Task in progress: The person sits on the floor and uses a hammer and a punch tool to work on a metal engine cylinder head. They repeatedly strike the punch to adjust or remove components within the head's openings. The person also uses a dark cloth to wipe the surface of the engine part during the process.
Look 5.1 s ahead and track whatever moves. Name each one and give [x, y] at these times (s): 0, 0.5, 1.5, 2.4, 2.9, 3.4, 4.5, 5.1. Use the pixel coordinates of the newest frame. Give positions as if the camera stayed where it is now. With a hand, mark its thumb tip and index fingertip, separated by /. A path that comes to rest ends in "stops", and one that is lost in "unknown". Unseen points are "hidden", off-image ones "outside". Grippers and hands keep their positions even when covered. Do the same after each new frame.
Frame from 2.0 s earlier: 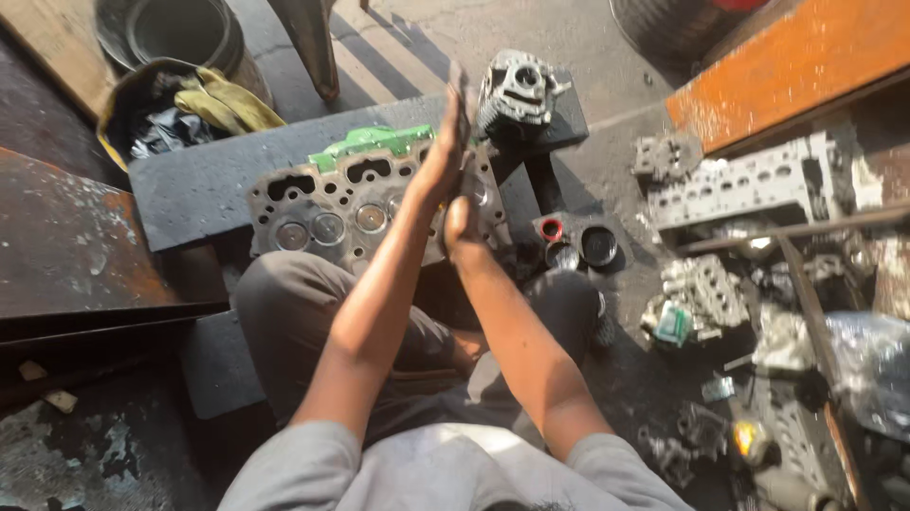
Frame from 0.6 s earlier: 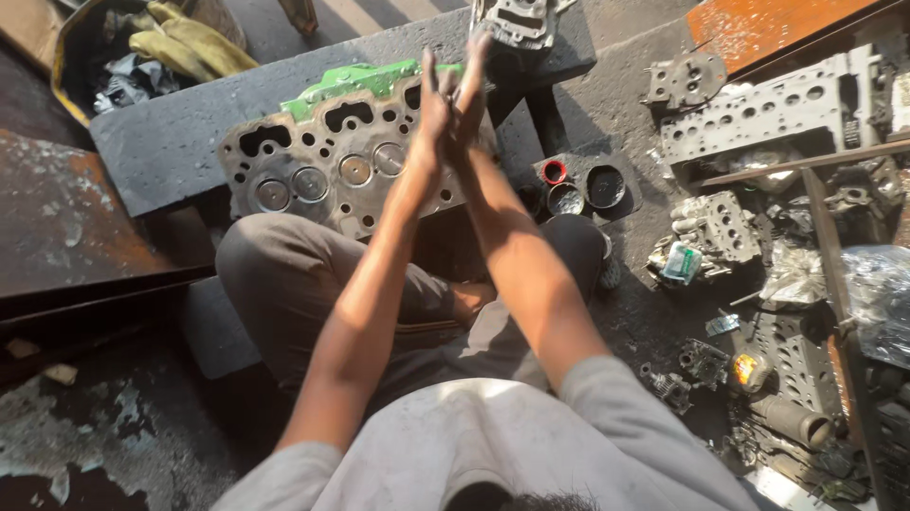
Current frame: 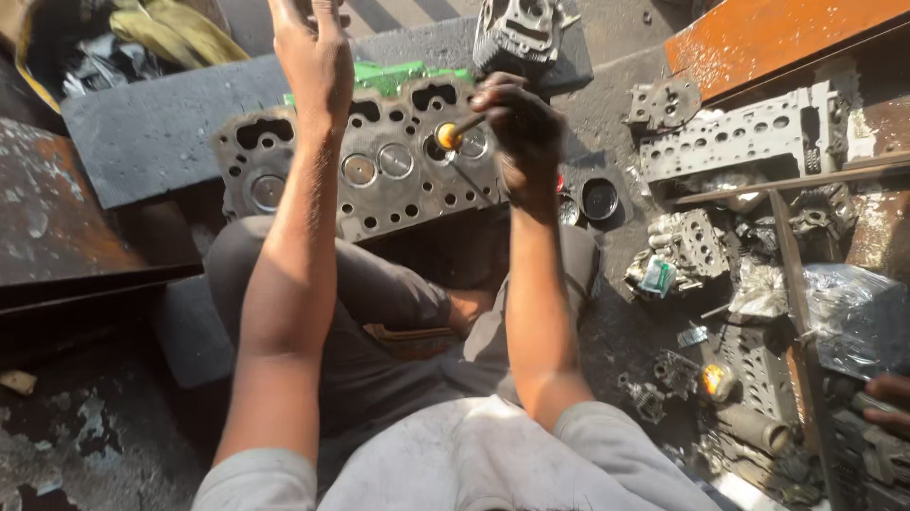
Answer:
valve lapping stick with orange suction cup: [471, 122] [436, 125] [479, 111] [477, 132] [457, 150] [452, 138] [474, 141] [463, 151]
left hand: outside outside/[313, 6] outside [380, 17]/[359, 2] [379, 40]/[359, 26] [372, 39]/[351, 26] [481, 137]/[485, 130] [482, 153]/[472, 139]
right hand: [485, 105]/[483, 81] [453, 108]/[461, 100] [488, 99]/[484, 84] [483, 110]/[479, 102] [451, 146]/[470, 131] [471, 130]/[468, 112] [468, 251]/[471, 203] [451, 261]/[451, 214]

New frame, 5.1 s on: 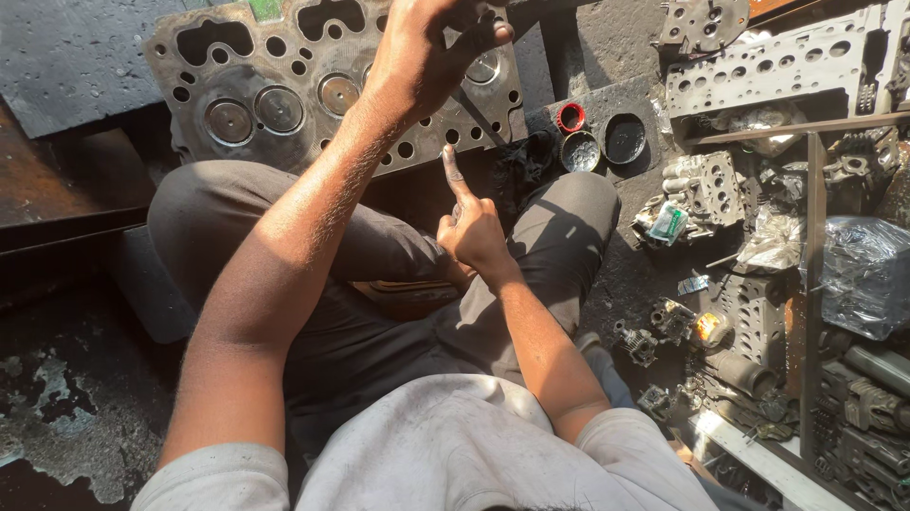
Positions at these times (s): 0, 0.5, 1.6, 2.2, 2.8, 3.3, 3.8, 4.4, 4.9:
valve lapping stick with orange suction cup: [469, 31] [484, 33] [500, 60] [486, 75] [484, 93] [513, 86] [520, 80] [530, 72] [512, 60]
left hand: [503, 36]/[486, 7] [505, 23]/[499, 15] [528, 60]/[510, 41] [528, 67]/[514, 60] [526, 79]/[518, 61] [542, 64]/[507, 35] unknown
right hand: [447, 218]/[447, 148] [473, 159]/[477, 87] [505, 158]/[505, 86] [482, 175]/[483, 138] [444, 258]/[453, 258] [529, 223]/[535, 210] [612, 191]/[612, 186] [613, 189]/[609, 186] [609, 176]/[618, 150]

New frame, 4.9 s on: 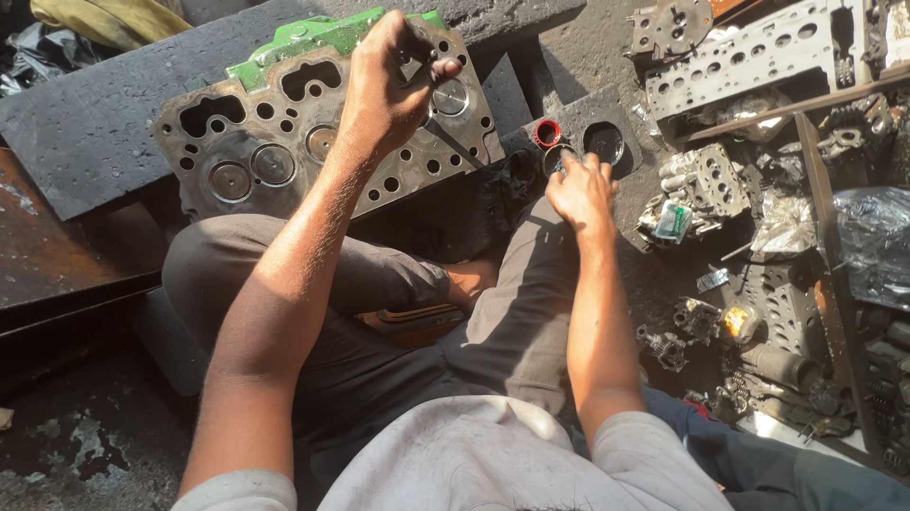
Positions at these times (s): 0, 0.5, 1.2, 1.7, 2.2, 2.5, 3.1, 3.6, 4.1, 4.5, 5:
valve lapping stick with orange suction cup: [422, 78] [423, 73] [427, 88] [422, 91] [419, 86] [421, 86] [419, 88] [413, 107] [419, 105] [426, 81] [409, 90]
left hand: [457, 67]/[427, 54] [450, 71]/[424, 51] [446, 84]/[431, 72] [445, 82]/[432, 70] [445, 82]/[430, 68] [446, 86]/[429, 68] [439, 77]/[426, 67] [444, 110]/[404, 72] [398, 38]/outside [377, 25]/outside [392, 18]/outside
right hand: [554, 171]/[561, 147] [444, 168]/[436, 107] [457, 171]/[439, 110] [445, 179]/[429, 125] [454, 172]/[441, 116] [443, 175]/[431, 127] [443, 202]/[436, 209] [415, 270]/[421, 268] [414, 53]/[404, 59] [421, 56]/[429, 12] [440, 36]/outside

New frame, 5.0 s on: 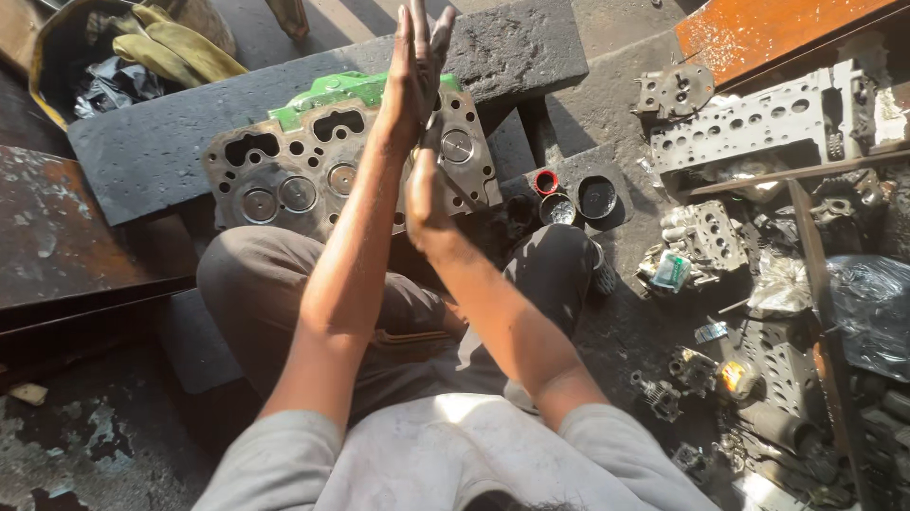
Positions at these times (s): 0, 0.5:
left hand: [420, 63]/[426, 30] [437, 79]/[429, 35]
right hand: [458, 80]/[458, 50] [461, 80]/[487, 43]

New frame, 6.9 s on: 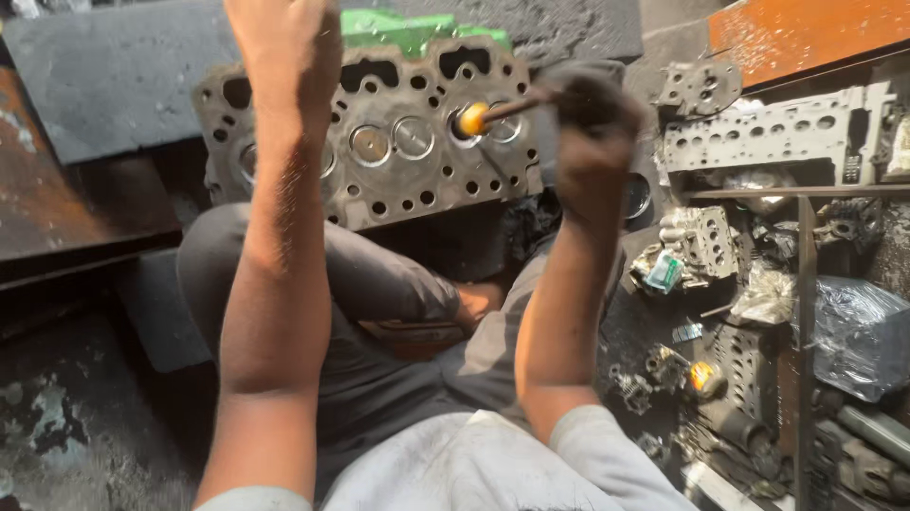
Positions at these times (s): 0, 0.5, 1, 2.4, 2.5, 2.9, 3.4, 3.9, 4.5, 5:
valve lapping stick with orange suction cup: [515, 106] [495, 121] [476, 136] [500, 112] [500, 112] [500, 112] [524, 95] [529, 93] [520, 96] [520, 99]
left hand: outside/[315, 11] outside unknown
right hand: [514, 103]/[515, 94] [520, 97]/[522, 93] [479, 127]/[492, 111] [585, 235]/[588, 225] [586, 234]/[588, 225] [587, 232]/[590, 221] [581, 181]/[581, 148] [515, 180]/[501, 122] [527, 182]/[514, 114] [503, 197]/[501, 134]

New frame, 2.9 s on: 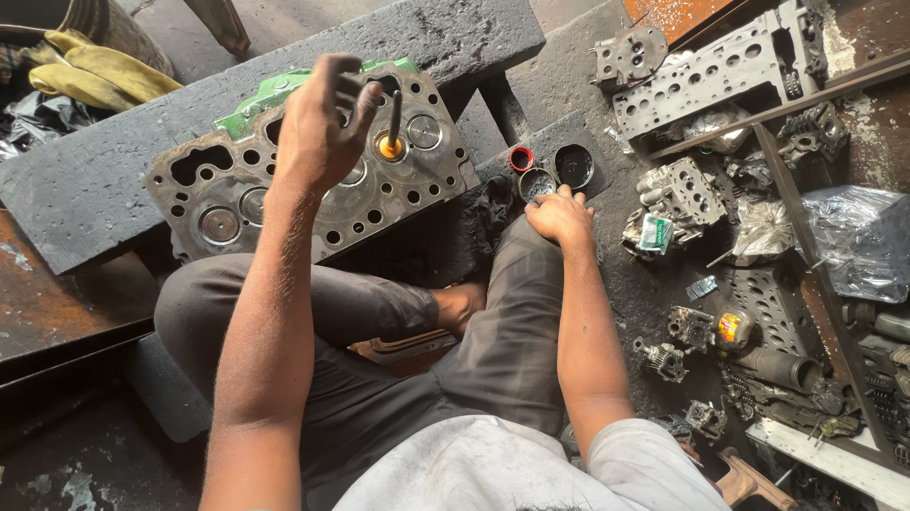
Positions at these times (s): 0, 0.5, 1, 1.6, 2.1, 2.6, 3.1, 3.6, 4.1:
valve lapping stick with orange suction cup: [394, 119] [411, 103] [412, 100] [407, 105] [408, 107] [408, 105] [407, 108] [405, 110] [407, 102]
left hand: [378, 94]/[361, 69] [418, 95]/[407, 88] [427, 93]/[409, 85] [415, 94]/[414, 84] [421, 100]/[408, 92] [418, 89]/[421, 80] [418, 93]/[404, 91] [428, 104]/[412, 93] [416, 88]/[420, 83]
right hand: [532, 208]/[535, 198] [499, 163]/[491, 135] [432, 176]/[414, 133] [440, 174]/[420, 123] [426, 192]/[419, 143] [438, 180]/[423, 124] [430, 194]/[415, 141] stops

